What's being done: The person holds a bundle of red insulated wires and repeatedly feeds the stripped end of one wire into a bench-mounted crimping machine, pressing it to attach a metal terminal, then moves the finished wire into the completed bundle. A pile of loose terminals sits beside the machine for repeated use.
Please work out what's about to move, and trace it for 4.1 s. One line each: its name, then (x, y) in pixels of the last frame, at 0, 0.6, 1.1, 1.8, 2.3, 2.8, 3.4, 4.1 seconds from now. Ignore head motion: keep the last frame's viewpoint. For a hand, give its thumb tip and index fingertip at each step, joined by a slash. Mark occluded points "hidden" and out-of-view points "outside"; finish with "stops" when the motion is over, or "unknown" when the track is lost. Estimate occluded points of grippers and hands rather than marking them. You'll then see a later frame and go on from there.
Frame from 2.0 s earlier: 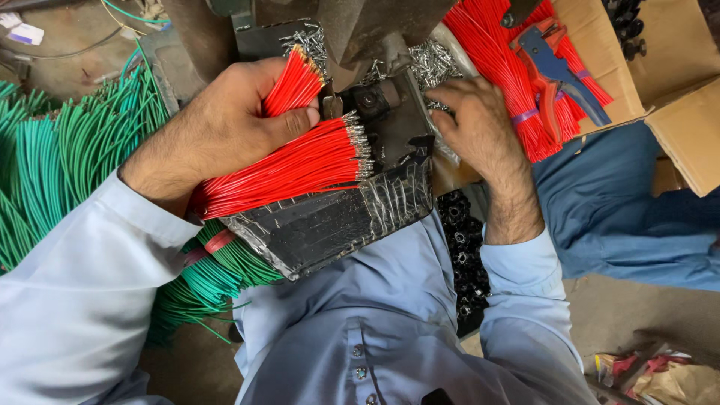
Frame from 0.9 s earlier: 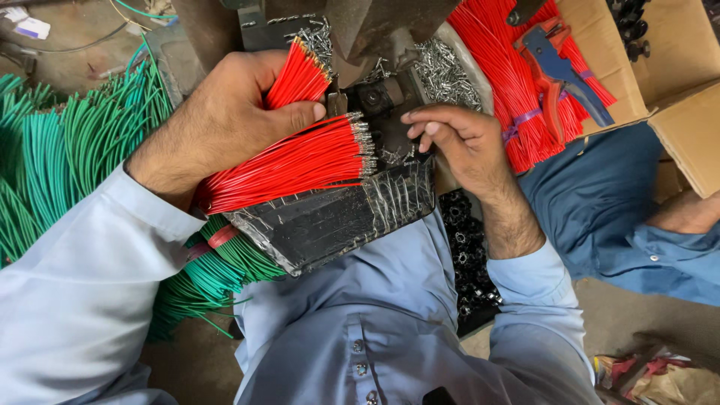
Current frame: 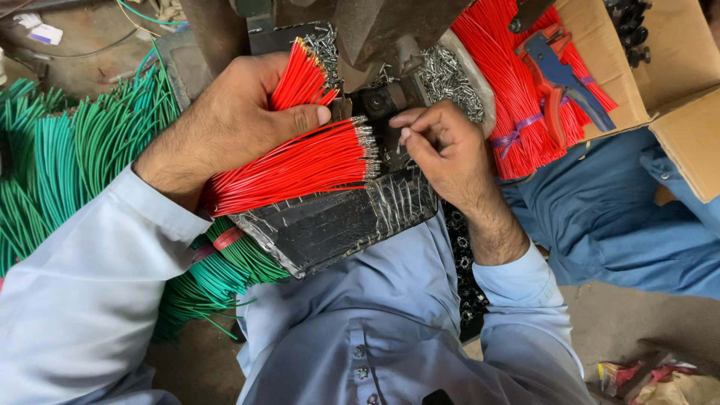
small metal terminal: (399, 146) (355, 99) (343, 99) (342, 96) hidden hidden hidden hidden
small metal terminal: hidden hidden hidden hidden hidden (385, 143) (381, 132) (354, 96)
right hand: (405, 134)/(415, 131) (366, 100)/(366, 92) (355, 98)/(356, 97) (359, 104)/(356, 98) (388, 158)/(385, 148) (394, 143)/(394, 137) (390, 132)/(389, 122) (368, 97)/(366, 92)

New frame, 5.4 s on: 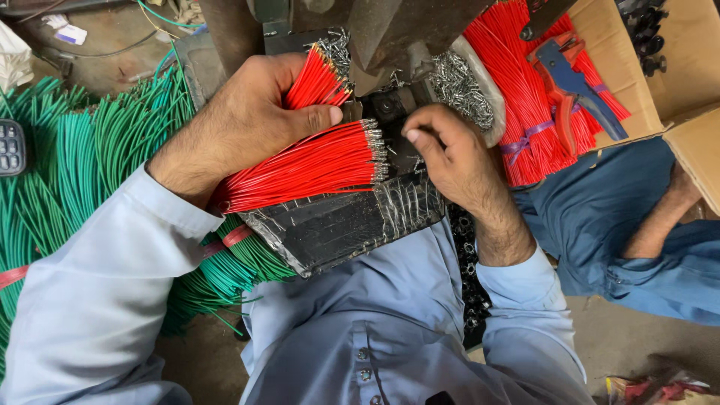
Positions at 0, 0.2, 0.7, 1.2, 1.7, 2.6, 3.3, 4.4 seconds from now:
small metal terminal: hidden (393, 106) (358, 101) (369, 117) hidden hidden hidden hidden
small metal terminal: hidden hidden hidden hidden hidden hidden (416, 161) (389, 96)
right hand: (412, 135)/(411, 131) (403, 104)/(399, 99) (369, 101)/(368, 99) (384, 116)/(379, 108) (402, 128)/(400, 124) (368, 101)/(369, 99) (423, 161)/(414, 147) (399, 95)/(395, 89)

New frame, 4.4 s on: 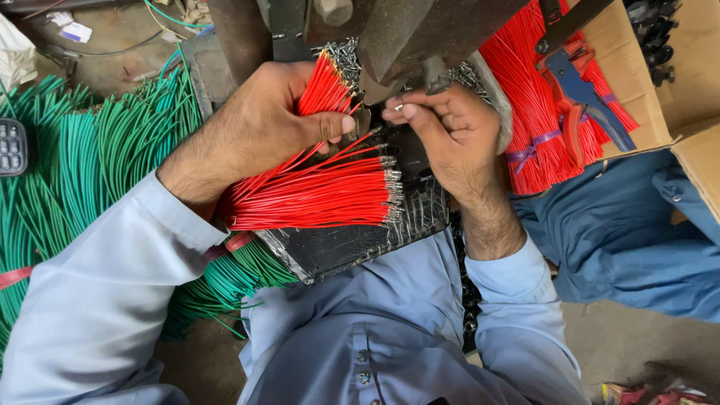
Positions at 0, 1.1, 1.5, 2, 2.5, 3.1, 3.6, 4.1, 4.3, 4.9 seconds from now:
small metal terminal: (398, 107) (373, 126) hidden hidden hidden hidden hidden hidden hidden hidden
small metal terminal: hidden hidden hidden (384, 160) (371, 105) (372, 105) (362, 105) (381, 133) hidden hidden
left hand: (351, 125)/(342, 122) (347, 121)/(338, 117) (347, 118)/(346, 116) (350, 128)/(345, 127) (342, 112)/(342, 113) (341, 112)/(341, 111) (341, 112)/(341, 110) (349, 128)/(343, 118) (349, 117)/(346, 119) (344, 115)/(343, 113)
right hand: (408, 107)/(404, 101) (388, 126)/(382, 119) (434, 165)/(432, 152) (398, 149)/(396, 147) (381, 104)/(379, 104) (390, 98)/(382, 92) (375, 104)/(375, 106) (400, 130)/(393, 123) (422, 157)/(418, 145) (404, 105)/(401, 95)

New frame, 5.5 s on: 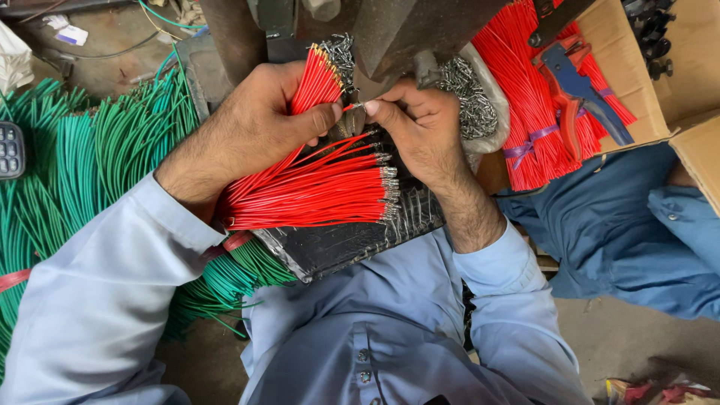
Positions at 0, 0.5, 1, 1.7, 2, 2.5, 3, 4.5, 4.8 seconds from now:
small metal terminal: (359, 105) (369, 126) hidden hidden hidden hidden hidden hidden hidden
left hand: (336, 113)/(334, 107) (343, 130)/(337, 117) (345, 124)/(343, 115) (339, 114)/(336, 108) (338, 112)/(331, 110) (345, 129)/(339, 115) (344, 120)/(342, 118) (347, 127)/(345, 117) (342, 116)/(339, 115)
right hand: (371, 105)/(372, 107) (393, 137)/(386, 130) (424, 145)/(421, 141) (372, 106)/(371, 103) (369, 104)/(368, 101) (457, 107)/(457, 86) (472, 97)/(468, 91) (425, 143)/(432, 138) (415, 100)/(408, 93)

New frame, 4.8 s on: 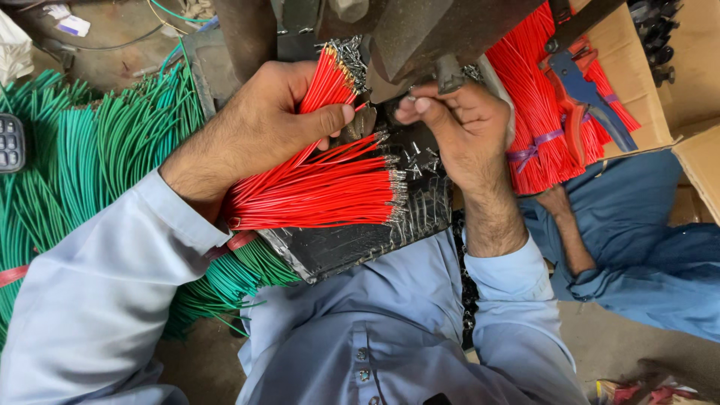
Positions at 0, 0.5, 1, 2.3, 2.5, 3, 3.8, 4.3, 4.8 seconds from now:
small metal terminal: (409, 98) (368, 106) (366, 104) hidden hidden hidden hidden hidden hidden
right hand: (422, 101)/(416, 93) (380, 109)/(380, 106) (385, 121)/(380, 112) (380, 106)/(380, 105) (382, 107)/(382, 107) (425, 145)/(420, 130) (382, 104)/(384, 103) (380, 112)/(381, 104) (418, 160)/(420, 151)

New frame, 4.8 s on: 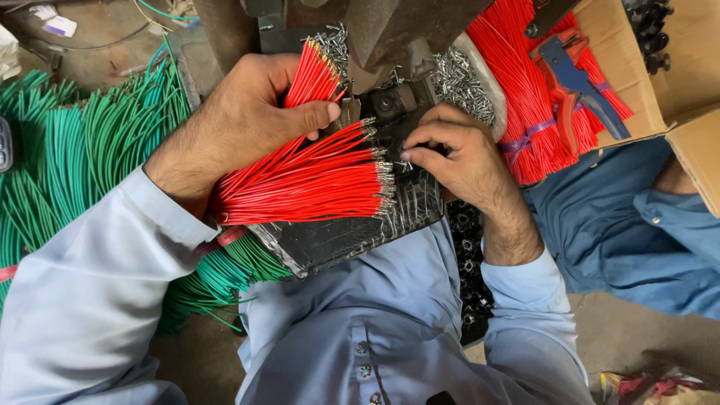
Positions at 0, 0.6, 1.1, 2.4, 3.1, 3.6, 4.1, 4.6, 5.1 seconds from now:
small metal terminal: hidden hidden hidden hidden hidden (402, 160) (397, 136) (365, 98) hidden
right hand: (408, 154)/(409, 145) (379, 95)/(378, 89) (367, 100)/(372, 99) (368, 98)/(368, 97) (368, 100)/(366, 97) (410, 155)/(406, 145) (405, 140)/(404, 130) (383, 98)/(382, 90) (371, 99)/(369, 98)

